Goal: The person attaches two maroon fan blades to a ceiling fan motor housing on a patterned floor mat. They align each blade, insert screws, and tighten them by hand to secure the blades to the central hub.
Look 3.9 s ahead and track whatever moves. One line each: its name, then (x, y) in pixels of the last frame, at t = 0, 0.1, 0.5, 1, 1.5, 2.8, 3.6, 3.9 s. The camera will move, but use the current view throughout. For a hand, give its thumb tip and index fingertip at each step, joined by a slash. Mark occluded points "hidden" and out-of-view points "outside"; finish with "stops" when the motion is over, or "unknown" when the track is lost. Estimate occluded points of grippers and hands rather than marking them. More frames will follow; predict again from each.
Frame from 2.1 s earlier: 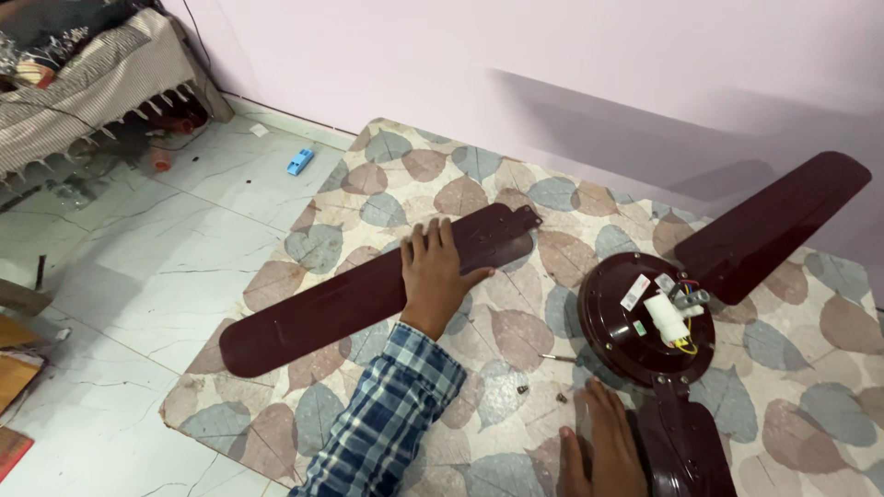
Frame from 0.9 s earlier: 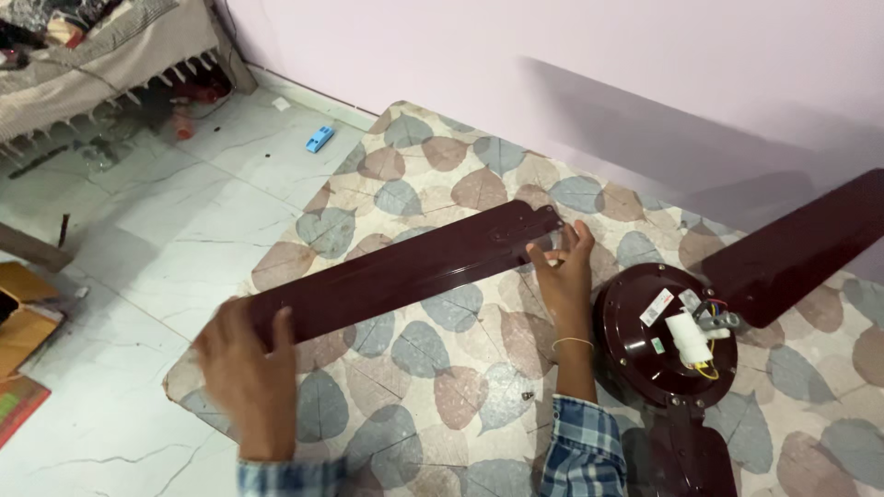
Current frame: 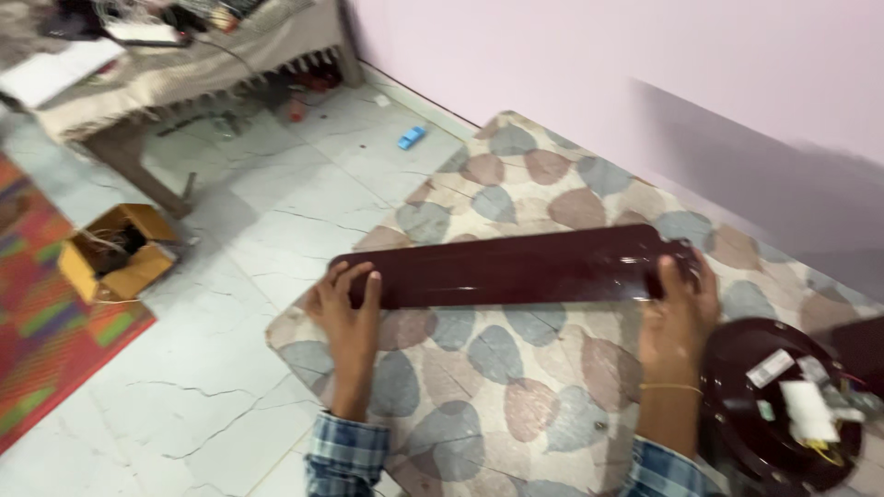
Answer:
maroon fan blade: (514, 269) (512, 272) (515, 270) (556, 331) (487, 286) (514, 217) (527, 204) (527, 208)
small metal screw: (647, 437) (647, 437) (647, 437) (647, 437) (647, 437) outside (746, 340) (740, 343)
left hand: (375, 281)/(365, 269) (372, 285)/(363, 275) (570, 394)/(574, 362) (628, 360)/(625, 338) (595, 304)/(596, 308) (642, 319)/(641, 306) (648, 311)/(648, 299) (647, 310)/(646, 297)
right hand: (664, 262)/(683, 246) (665, 260)/(677, 251) (655, 257)/(665, 247) (675, 380)/(691, 368) (719, 495)/(738, 482) outside (768, 348)/(769, 337) (761, 344)/(758, 340)

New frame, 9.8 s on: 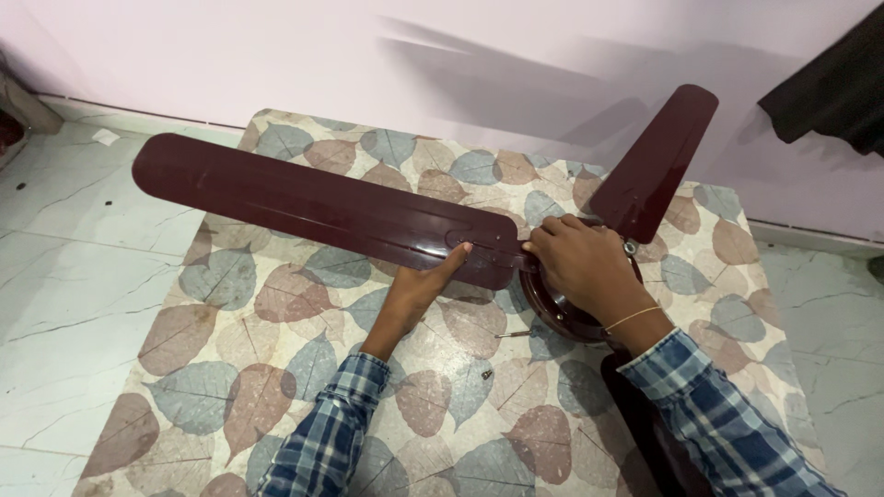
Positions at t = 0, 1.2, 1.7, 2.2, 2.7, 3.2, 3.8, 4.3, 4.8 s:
small tester screwdriver: (518, 334) (518, 334) (518, 334) (518, 334) (518, 334) (518, 341) (550, 241) (547, 243) (537, 243)
right hand: (533, 249)/(543, 246) (533, 248)/(539, 240) (535, 253)/(536, 241) (537, 255)/(539, 242) (543, 262)/(541, 251) (534, 355)/(524, 334) (563, 243)/(562, 233) (556, 246)/(563, 234) (561, 248)/(544, 231)

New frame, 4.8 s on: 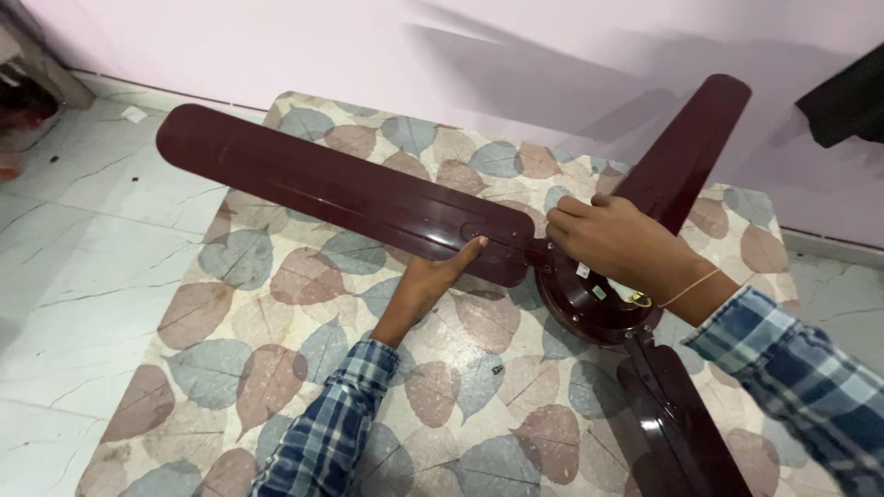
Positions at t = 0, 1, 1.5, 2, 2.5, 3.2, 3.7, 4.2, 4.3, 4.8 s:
small tester screwdriver: (555, 237) (558, 236) hidden hidden hidden (563, 224) hidden hidden hidden (540, 335)
right hand: (580, 244)/(564, 225) (583, 240)/(576, 234) (571, 245)/(561, 228) (566, 248)/(570, 243) (570, 252)/(563, 236) (585, 222)/(574, 207) (543, 316)/(596, 280) (545, 325)/(591, 284) (544, 326)/(592, 289) (538, 342)/(555, 346)

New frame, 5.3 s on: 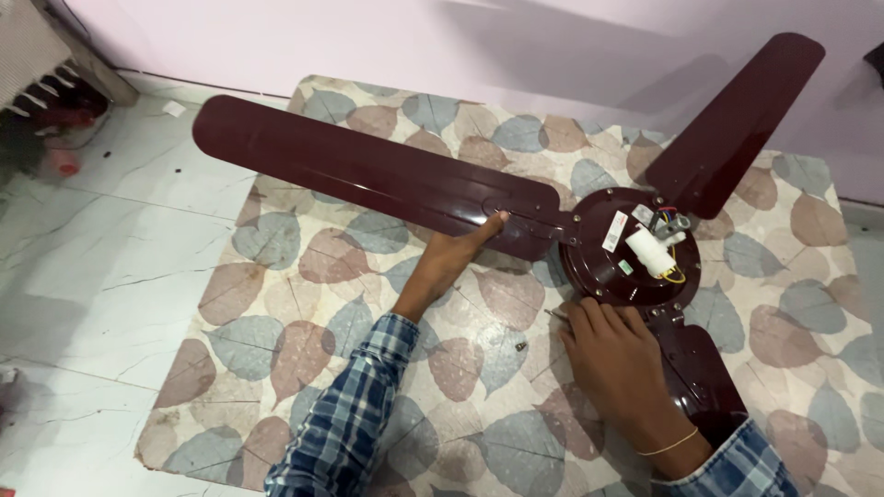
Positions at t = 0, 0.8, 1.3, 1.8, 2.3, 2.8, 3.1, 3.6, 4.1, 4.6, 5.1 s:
small metal screw: (521, 345) (553, 336) (608, 259) (576, 236) (567, 235) (562, 240) (565, 234) hidden hidden hidden hidden
right hand: (560, 331)/(568, 313) (551, 352)/(549, 328) (612, 276)/(610, 258) (585, 237)/(582, 231) (577, 238)/(577, 232) (575, 246)/(573, 232) (565, 241)/(587, 238) (584, 245)/(582, 231) (564, 240)/(584, 231) (568, 242)/(579, 230) (579, 247)/(579, 234)

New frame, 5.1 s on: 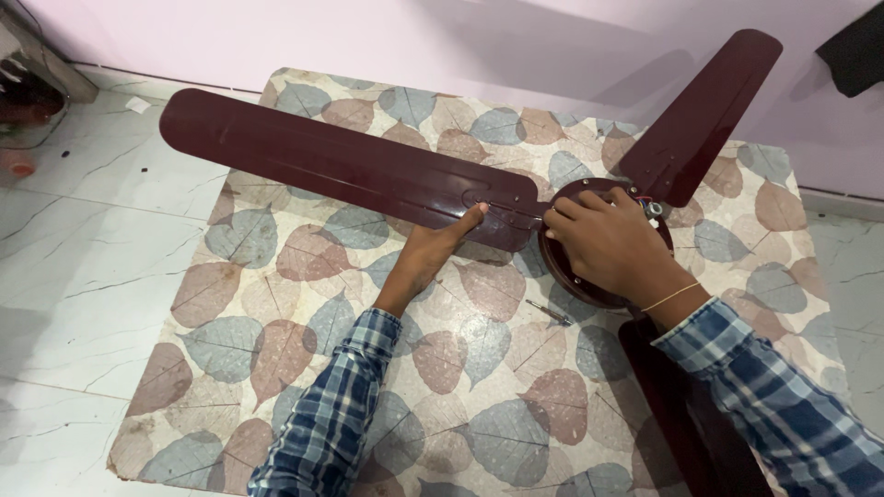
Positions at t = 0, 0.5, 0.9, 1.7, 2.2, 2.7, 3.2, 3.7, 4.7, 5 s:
maroon fan blade: (356, 168) (356, 170) (357, 168) (356, 165) (358, 168) (363, 176) (353, 203) (349, 215) (351, 204) (345, 202)
small tester screwdriver: (548, 312) (548, 312) (548, 312) (548, 312) (548, 312) (548, 312) (548, 312) (549, 323) (565, 225) (563, 232)
left hand: (483, 210)/(476, 204) (482, 209)/(477, 203) (484, 210)/(476, 201) (483, 209)/(474, 198) (486, 209)/(477, 203) (479, 215)/(486, 211) (463, 213)/(480, 206) (480, 227)/(493, 219) (505, 255)/(522, 262) (499, 252)/(518, 256)
right hand: (558, 236)/(557, 224) (556, 234)/(554, 219) (546, 229)/(559, 218) (557, 235)/(559, 219) (561, 237)/(559, 219) (562, 236)/(547, 214) (553, 259)/(564, 259) (575, 336)/(573, 320) (574, 225)/(573, 220) (576, 230)/(576, 226)

